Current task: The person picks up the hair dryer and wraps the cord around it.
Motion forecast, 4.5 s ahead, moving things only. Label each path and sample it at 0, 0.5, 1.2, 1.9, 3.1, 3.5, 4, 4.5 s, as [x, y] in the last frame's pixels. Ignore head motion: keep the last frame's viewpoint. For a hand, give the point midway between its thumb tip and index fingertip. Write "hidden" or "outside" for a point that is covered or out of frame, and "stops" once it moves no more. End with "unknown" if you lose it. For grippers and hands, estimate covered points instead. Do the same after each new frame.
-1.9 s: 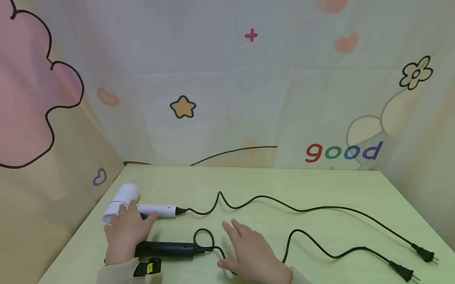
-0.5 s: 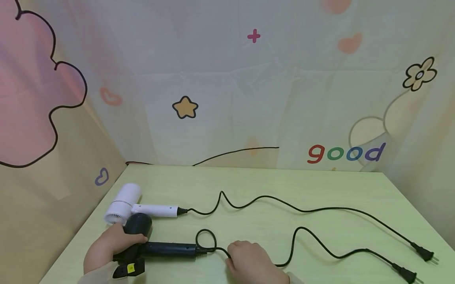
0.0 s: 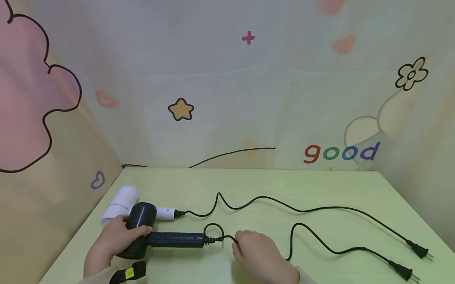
black hair dryer with cord: [160, 239] [190, 207] [215, 201] [226, 186] [221, 181] [218, 181] [219, 190] [215, 207]
left hand: [149, 217] [175, 190] [200, 183] [207, 176] [205, 174] [204, 174] [206, 178] [205, 184]
right hand: [241, 240] [264, 206] [280, 189] [247, 208] [234, 218] [238, 222] [247, 219] [260, 206]

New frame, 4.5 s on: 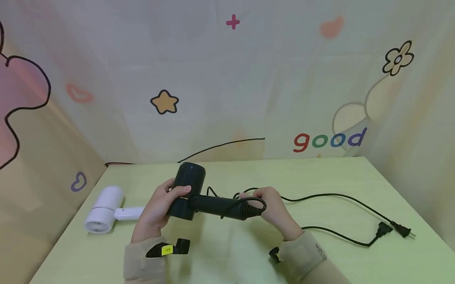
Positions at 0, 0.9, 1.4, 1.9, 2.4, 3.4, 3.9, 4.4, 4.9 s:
black hair dryer with cord: [205, 204] [211, 214] [212, 213] [214, 210] [214, 205] [208, 192] [205, 190] [200, 187] [196, 186]
left hand: [193, 181] [204, 185] [205, 184] [206, 180] [204, 178] [192, 172] [188, 171] [184, 170] [179, 169]
right hand: [251, 200] [262, 178] [260, 182] [255, 192] [250, 196] [244, 204] [240, 207] [238, 211] [238, 212]

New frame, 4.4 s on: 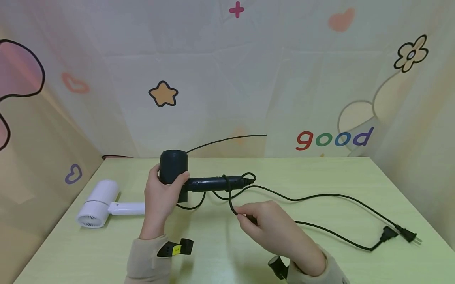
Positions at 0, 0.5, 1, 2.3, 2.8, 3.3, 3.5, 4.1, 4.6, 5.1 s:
black hair dryer with cord: [197, 185] [193, 182] [192, 181] [193, 180] [192, 179] [195, 185] [196, 188] [199, 193] [202, 197] [203, 198]
left hand: [181, 166] [176, 165] [176, 164] [176, 163] [175, 164] [180, 166] [182, 167] [185, 169] [188, 171] [190, 170]
right hand: [236, 210] [236, 211] [234, 210] [237, 213] [237, 207] [246, 202] [249, 200] [259, 188] [262, 184] [264, 182]

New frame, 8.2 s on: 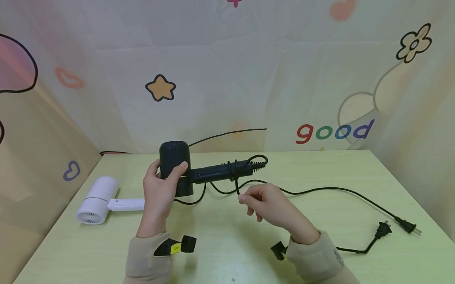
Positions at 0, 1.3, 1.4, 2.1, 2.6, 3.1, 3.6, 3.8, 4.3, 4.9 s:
black hair dryer with cord: [201, 175] [205, 182] [206, 185] [212, 203] [213, 209] [212, 201] [212, 190] [212, 187] [207, 180] [192, 169]
left hand: [181, 158] [190, 162] [191, 163] [203, 172] [207, 175] [206, 170] [200, 162] [199, 160] [192, 156] [173, 153]
right hand: [242, 200] [246, 197] [248, 197] [249, 198] [249, 200] [249, 199] [248, 196] [248, 193] [248, 192] [245, 196]

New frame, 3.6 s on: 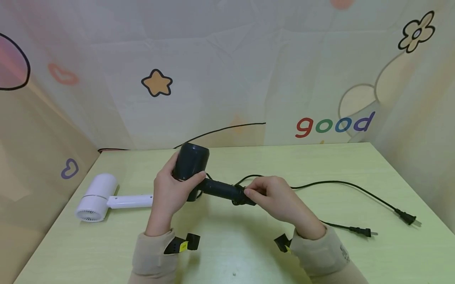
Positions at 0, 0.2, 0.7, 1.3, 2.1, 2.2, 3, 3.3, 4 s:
black hair dryer with cord: [211, 187] [211, 184] [206, 177] [191, 165] [187, 164] [186, 164] [195, 167] [199, 170] [203, 180]
left hand: [199, 159] [197, 157] [190, 153] [171, 150] [165, 151] [166, 151] [176, 152] [179, 153] [186, 156]
right hand: [247, 192] [247, 189] [247, 188] [244, 192] [237, 198] [236, 197] [247, 193] [250, 189] [262, 183]

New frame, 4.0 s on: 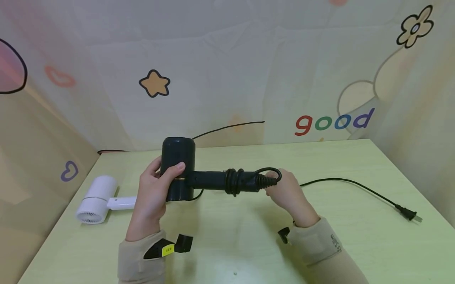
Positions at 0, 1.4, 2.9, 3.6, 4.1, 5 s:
black hair dryer with cord: [203, 180] [213, 205] [210, 177] [201, 170] [191, 166] [186, 163]
left hand: [185, 157] [205, 171] [195, 155] [182, 152] [172, 151] [164, 152]
right hand: [262, 182] [266, 171] [251, 185] [245, 203] [244, 210] [241, 214]

